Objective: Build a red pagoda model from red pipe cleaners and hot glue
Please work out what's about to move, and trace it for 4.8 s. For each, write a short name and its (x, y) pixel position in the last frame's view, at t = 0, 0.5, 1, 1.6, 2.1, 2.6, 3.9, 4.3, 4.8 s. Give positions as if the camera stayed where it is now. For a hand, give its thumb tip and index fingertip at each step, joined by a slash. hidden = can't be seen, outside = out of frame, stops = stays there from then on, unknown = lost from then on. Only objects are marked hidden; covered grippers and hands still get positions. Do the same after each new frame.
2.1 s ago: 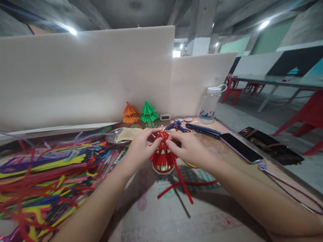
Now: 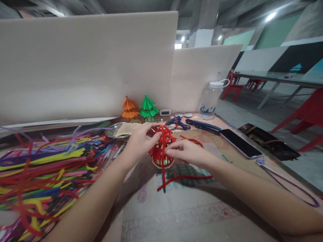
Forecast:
short red pipe cleaner: (164, 168) (174, 166) (176, 169) stops

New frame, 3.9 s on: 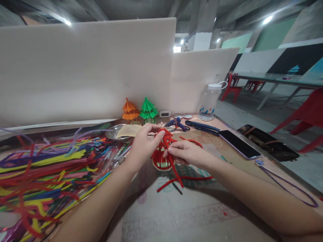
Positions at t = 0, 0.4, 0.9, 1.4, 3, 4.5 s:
red pipe cleaner pagoda: (162, 151) (162, 151) (161, 151) (161, 151) (164, 144) (157, 136)
short red pipe cleaner: (175, 170) (177, 169) (176, 171) (174, 173) (173, 167) (159, 159)
yellow-handled scissors: hidden hidden hidden hidden (187, 152) (192, 144)
left hand: (162, 131)/(162, 131) (162, 131)/(162, 132) (162, 131)/(162, 131) (162, 131)/(162, 132) (164, 159)/(164, 154) (151, 145)/(147, 136)
right hand: (164, 150)/(165, 158) (164, 149)/(167, 158) (164, 151)/(166, 160) (163, 152)/(165, 160) (184, 150)/(182, 145) (184, 153)/(179, 146)

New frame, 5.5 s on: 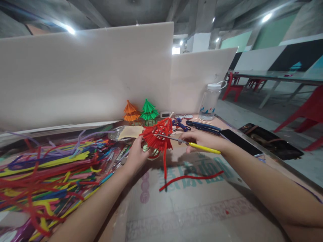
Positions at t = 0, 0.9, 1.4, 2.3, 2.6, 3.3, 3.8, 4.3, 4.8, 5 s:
red pipe cleaner pagoda: (158, 137) (158, 146) (161, 143) (162, 143) (163, 144) (165, 146) stops
short red pipe cleaner: (165, 163) (144, 184) stops
yellow-handled scissors: (192, 145) (194, 136) (187, 141) stops
left hand: (155, 146)/(151, 136) (157, 162)/(157, 153) (158, 155)/(159, 147) (156, 158)/(158, 152) unknown
right hand: (183, 153)/(177, 146) (189, 138)/(189, 132) (180, 129)/(181, 130) (174, 136)/(168, 133) (173, 135)/(166, 134) (172, 138)/(170, 140) (170, 139)/(168, 140) (169, 140)/(167, 141) (178, 129)/(176, 132) (177, 130)/(176, 134)

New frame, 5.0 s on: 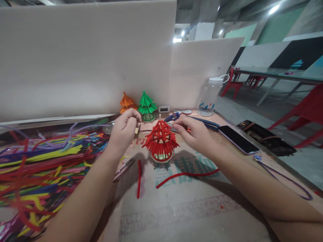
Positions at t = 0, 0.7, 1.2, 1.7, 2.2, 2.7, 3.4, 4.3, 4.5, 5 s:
left hand: (134, 121)/(139, 122) (145, 129)/(153, 135) (149, 122)/(151, 119) (170, 137)/(164, 139) (169, 135)/(165, 138) (145, 120)/(147, 114) (169, 141)/(164, 114) (169, 141)/(170, 122) (169, 142)/(169, 121) (165, 138)/(169, 121)
right hand: (175, 125)/(174, 129) (174, 131)/(171, 131) (175, 129)/(171, 127) (168, 143)/(167, 139) (175, 138)/(171, 141) (188, 115)/(189, 120) (169, 134)/(165, 135) (167, 136)/(167, 139) (169, 135)/(167, 139) (170, 138)/(167, 140)

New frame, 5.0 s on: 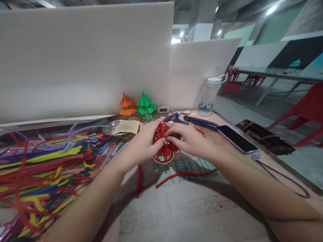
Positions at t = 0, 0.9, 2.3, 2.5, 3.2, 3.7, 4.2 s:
short red pipe cleaner: (139, 181) (139, 181) (135, 178) (133, 175) (133, 174) (131, 177) (123, 167)
left hand: (165, 138)/(168, 121) (143, 128)/(142, 132) (137, 161)/(143, 160) (138, 157)/(142, 158) (137, 148)/(142, 148) (141, 163)/(141, 161) (132, 153)/(138, 150)
right hand: (169, 138)/(166, 140) (176, 124)/(171, 122) (189, 118)/(184, 118) (189, 119)/(184, 118) (189, 119)/(183, 118) stops

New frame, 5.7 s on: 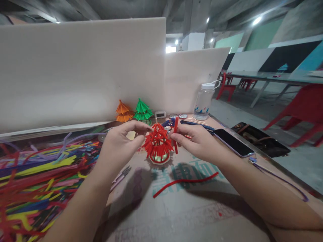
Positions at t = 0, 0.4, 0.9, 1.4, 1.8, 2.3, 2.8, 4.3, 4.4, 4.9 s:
short red pipe cleaner: (176, 134) (172, 138) (175, 133) (174, 134) (174, 132) (169, 135) (170, 132) stops
left hand: (143, 134)/(148, 132) (151, 133)/(149, 133) (159, 134)/(154, 135) (156, 129)/(157, 130) (158, 133)/(158, 134) (162, 133)/(162, 138) (157, 143)/(153, 146) (151, 145)/(151, 145) (149, 143)/(144, 146) (159, 147)/(158, 150)
right hand: (171, 135)/(175, 144) (169, 139)/(173, 148) (170, 133)/(173, 139) (170, 134)/(172, 138) (170, 133)/(173, 138) (163, 146)/(168, 152) (169, 134)/(175, 143) stops

